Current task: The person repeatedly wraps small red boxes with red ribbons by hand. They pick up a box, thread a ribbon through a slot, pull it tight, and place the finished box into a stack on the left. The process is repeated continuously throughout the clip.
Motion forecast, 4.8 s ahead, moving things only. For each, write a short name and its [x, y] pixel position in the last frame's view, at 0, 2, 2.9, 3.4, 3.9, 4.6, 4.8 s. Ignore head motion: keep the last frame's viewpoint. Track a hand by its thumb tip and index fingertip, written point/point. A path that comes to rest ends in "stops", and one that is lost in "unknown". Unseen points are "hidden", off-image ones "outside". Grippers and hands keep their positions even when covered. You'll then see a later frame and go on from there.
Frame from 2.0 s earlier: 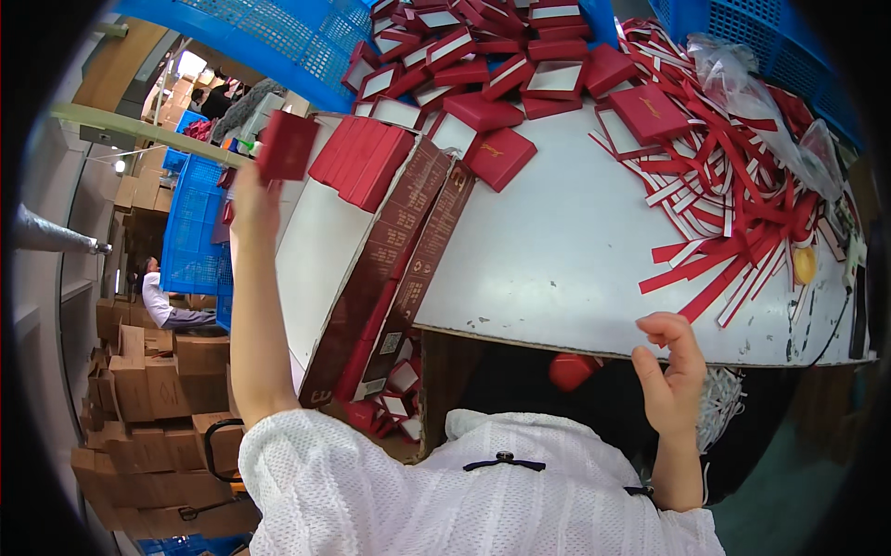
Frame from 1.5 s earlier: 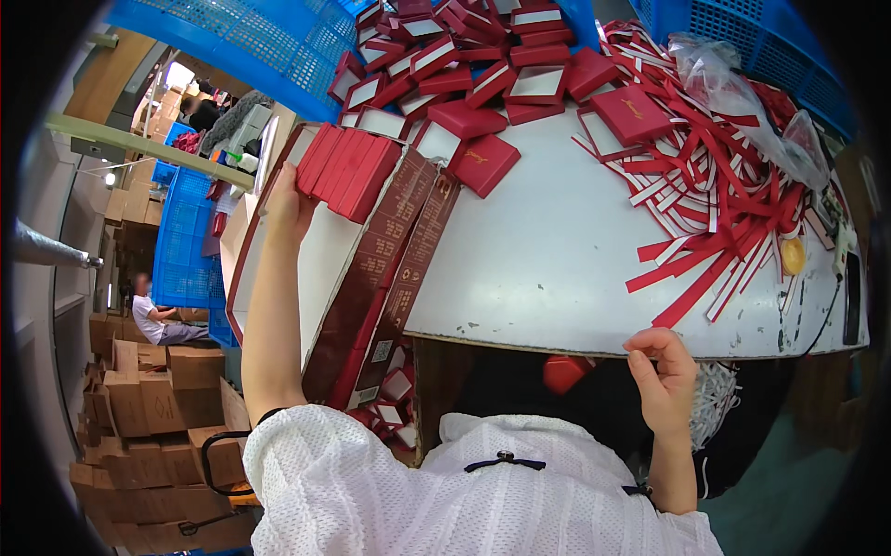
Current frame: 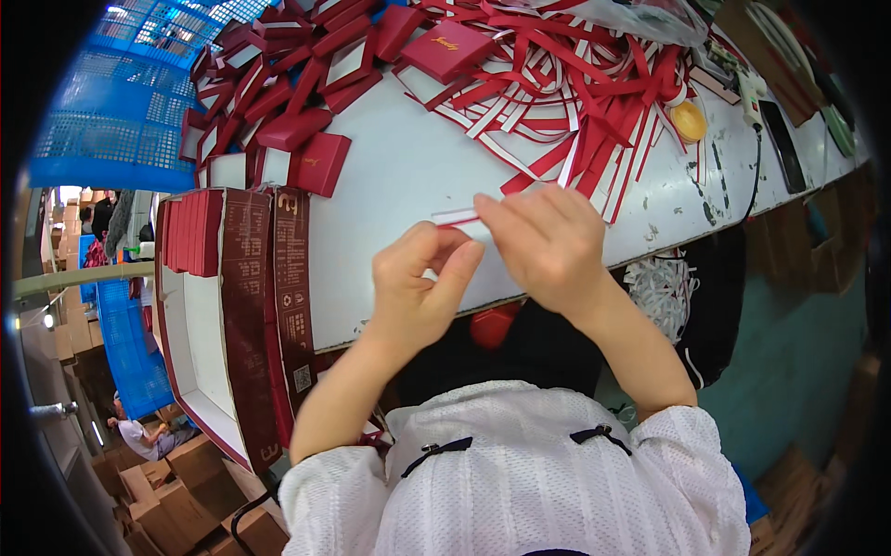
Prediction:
red ribbon strip: [457, 220] [423, 387] [475, 399] [534, 245] [689, 418] [771, 365] [743, 377]
red ribbon strip: hidden [574, 250] [533, 149] [366, 180] stops
white backing paper strip: [454, 215] [443, 370] hidden hidden hidden hidden hidden
left hand: [473, 249]/[464, 250] [345, 355]/[348, 362] [355, 332]/[368, 351] [523, 265]/[545, 250] [438, 48]/[394, 41] outside outside
right hand: [504, 231]/[492, 205] [498, 393]/[487, 365] [532, 138]/[521, 111] [546, 276]/[561, 245] [773, 409]/[752, 411] [767, 382]/[744, 378] [744, 390]/[720, 376]

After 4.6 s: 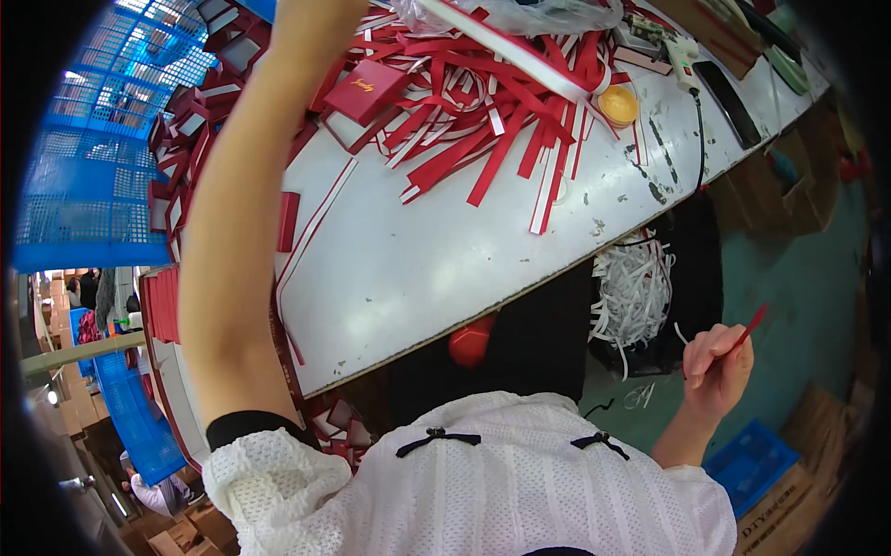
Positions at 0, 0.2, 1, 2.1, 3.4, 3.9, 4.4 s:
red jewelry box lid: [365, 90] [365, 90] [430, 206] [454, 262] [475, 276] [494, 291] [450, 297]
red ribbon strip: [745, 334] [715, 353] [547, 311] [499, 307] [542, 278] [517, 303] [497, 291]
left hand: outside [325, 43]/[322, 19] [383, 209]/[414, 183] [456, 290]/[461, 256] [474, 294]/[495, 295] [469, 295]/[469, 279] [434, 287]/[426, 283]
right hand: [743, 351]/[717, 352] [718, 365]/[691, 356] [544, 317]/[517, 317] [517, 326]/[532, 332] [546, 276]/[533, 262] [542, 297]/[533, 286] [536, 269]/[526, 258]

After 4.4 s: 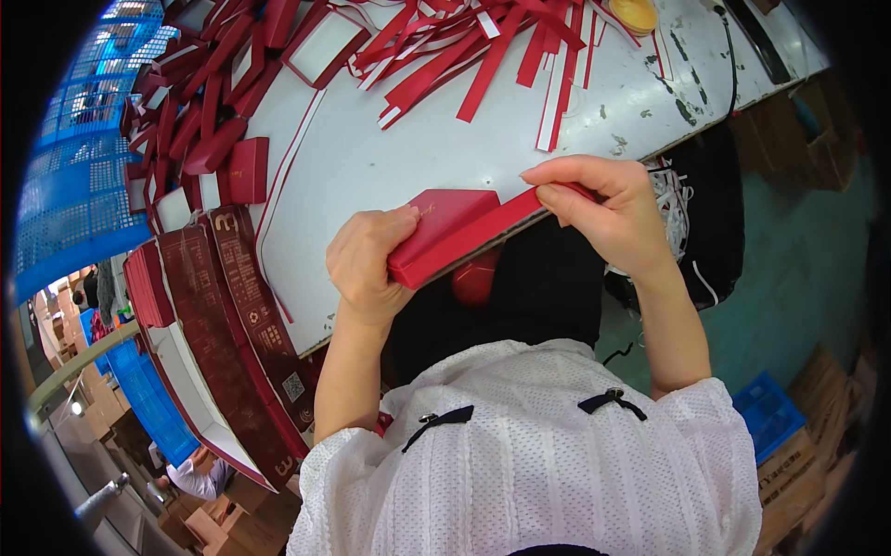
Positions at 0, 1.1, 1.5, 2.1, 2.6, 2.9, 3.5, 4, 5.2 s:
red jewelry box lid: [443, 232] [414, 247] [391, 235] [425, 241] [401, 241] [393, 213] [443, 226] [443, 236] [421, 287]
red ribbon strip: [501, 222] [469, 221] [423, 231] [449, 237] [438, 228] [430, 233] [457, 251] [452, 257] hidden
left hand: [424, 221]/[412, 217] [398, 244]/[356, 232] [360, 227]/[342, 189] [404, 233]/[393, 232] [408, 243]/[366, 219] [388, 246]/[382, 213] [436, 235]/[416, 235] [440, 246]/[416, 245] [424, 329]/[368, 260]
right hand: [549, 193]/[536, 180] [487, 209]/[470, 196] [438, 228]/[425, 216] [488, 208]/[485, 202] [454, 223]/[460, 215] [431, 239]/[428, 218] [468, 240]/[485, 189] [457, 254]/[477, 195] [434, 322]/[455, 306]

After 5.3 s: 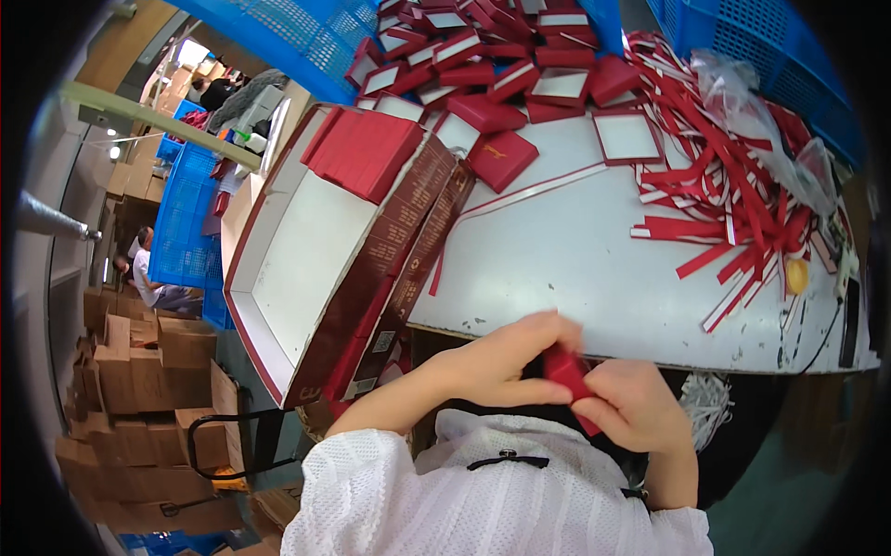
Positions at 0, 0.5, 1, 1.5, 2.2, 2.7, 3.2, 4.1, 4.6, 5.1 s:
red jewelry box lid: [568, 375] [267, 139] [322, 137] stops
red jewelry box lid: [503, 158] [503, 158] [503, 158] [503, 158] [503, 158] [503, 158] [503, 158] [503, 158] [535, 155] [614, 262]
red ribbon strip: [504, 199] [504, 199] [504, 199] [548, 222] [645, 303] [639, 328] [638, 361] [641, 390] [668, 427] [676, 390]
white backing paper strip: hidden hidden hidden [579, 204] [635, 280] [639, 322] [664, 370] hidden hidden hidden
left hand: [562, 396]/[573, 350] [234, 156]/[243, 149] [296, 133]/[325, 131] [502, 264]/[502, 228] [618, 363]/[615, 357] [620, 320]/[625, 327] [621, 357]/[620, 364] [634, 392]/[643, 389] [558, 197]/[529, 152] [590, 298]/[606, 237]
right hand: [577, 410]/[595, 401] [628, 356]/[630, 348] [549, 278]/[548, 265] [527, 233]/[524, 229] [667, 310]/[661, 304] [665, 343]/[678, 331] [679, 366]/[677, 368] [636, 396]/[665, 370] [673, 415]/[658, 415] [690, 359]/[673, 367]

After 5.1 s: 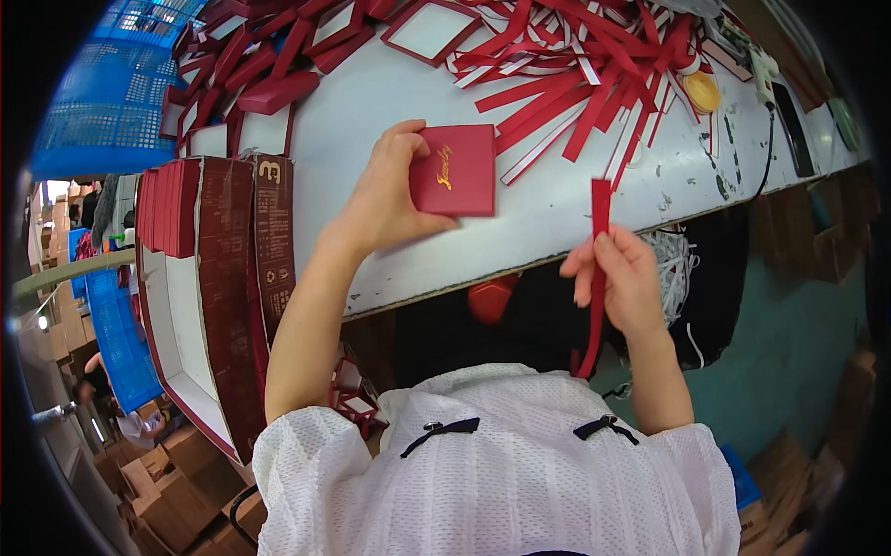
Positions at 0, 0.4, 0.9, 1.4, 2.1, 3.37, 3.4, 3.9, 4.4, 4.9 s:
red jewelry box lid: [452, 170] [566, 197] [511, 223] [518, 239] [496, 228] [480, 242] [485, 229] [467, 248] [454, 257] [437, 235]
red ribbon strip: [599, 278] [661, 193] [536, 287] [551, 288] [541, 271] [535, 247] [559, 253] [503, 254] [493, 241] [476, 239]
left hand: [450, 219]/[430, 149] [515, 297]/[471, 172] [457, 225]/[494, 201] [455, 244]/[505, 221] [491, 237]/[490, 215] [526, 314]/[508, 270] [527, 299]/[505, 258] [455, 247]/[440, 232] [427, 250]/[431, 238] [416, 237]/[408, 216]
right hand: [599, 235]/[582, 253] [625, 202]/[643, 196] [564, 297]/[581, 306] [572, 307]/[595, 323] [568, 285]/[578, 295] [539, 242]/[531, 232] [532, 244]/[525, 235] [547, 235]/[535, 220] [514, 233]/[505, 224] [455, 240]/[448, 233]

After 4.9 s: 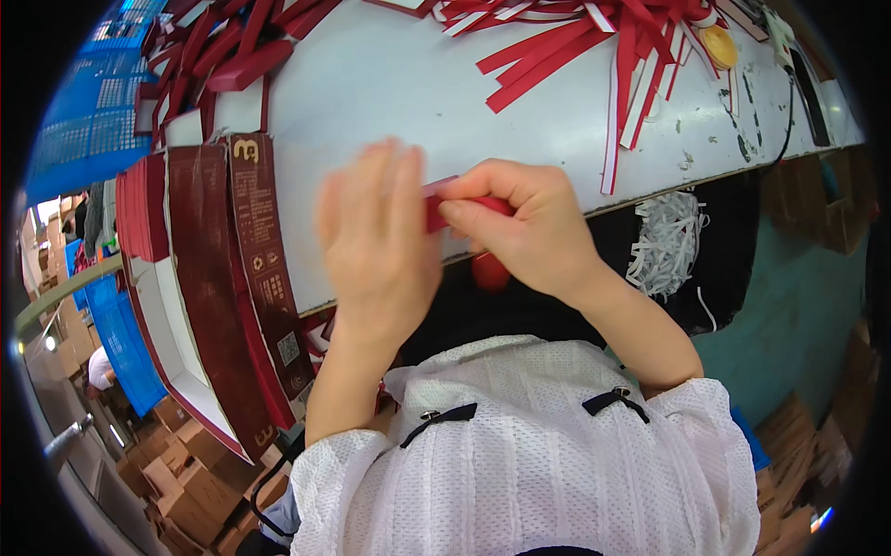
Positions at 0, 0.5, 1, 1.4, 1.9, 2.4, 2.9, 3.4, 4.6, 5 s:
red jewelry box lid: [434, 206] [405, 225] [432, 222] [432, 245] [430, 246] [381, 238] [395, 216] [384, 181] [435, 202] [440, 204]
red ribbon strip: [480, 207] [460, 222] [449, 226] [476, 244] [465, 235] [432, 217] [436, 222] [457, 225] [459, 215] [446, 225]
left hand: [410, 208]/[398, 186] [455, 225]/[423, 208] [439, 228]/[419, 219] [419, 239]/[402, 232] [416, 246]/[400, 238] [345, 226]/[289, 189] [349, 221]/[344, 179] [399, 201]/[402, 175] [447, 213]/[426, 203] [439, 222]/[417, 211]
right hand: [455, 209]/[447, 202] [496, 215]/[485, 206] [469, 217]/[471, 218] [520, 222]/[516, 213] [501, 209]/[499, 203] [453, 207]/[451, 202] [456, 212]/[448, 207] [422, 234]/[416, 220] [457, 228]/[496, 165] [409, 279]/[455, 188]

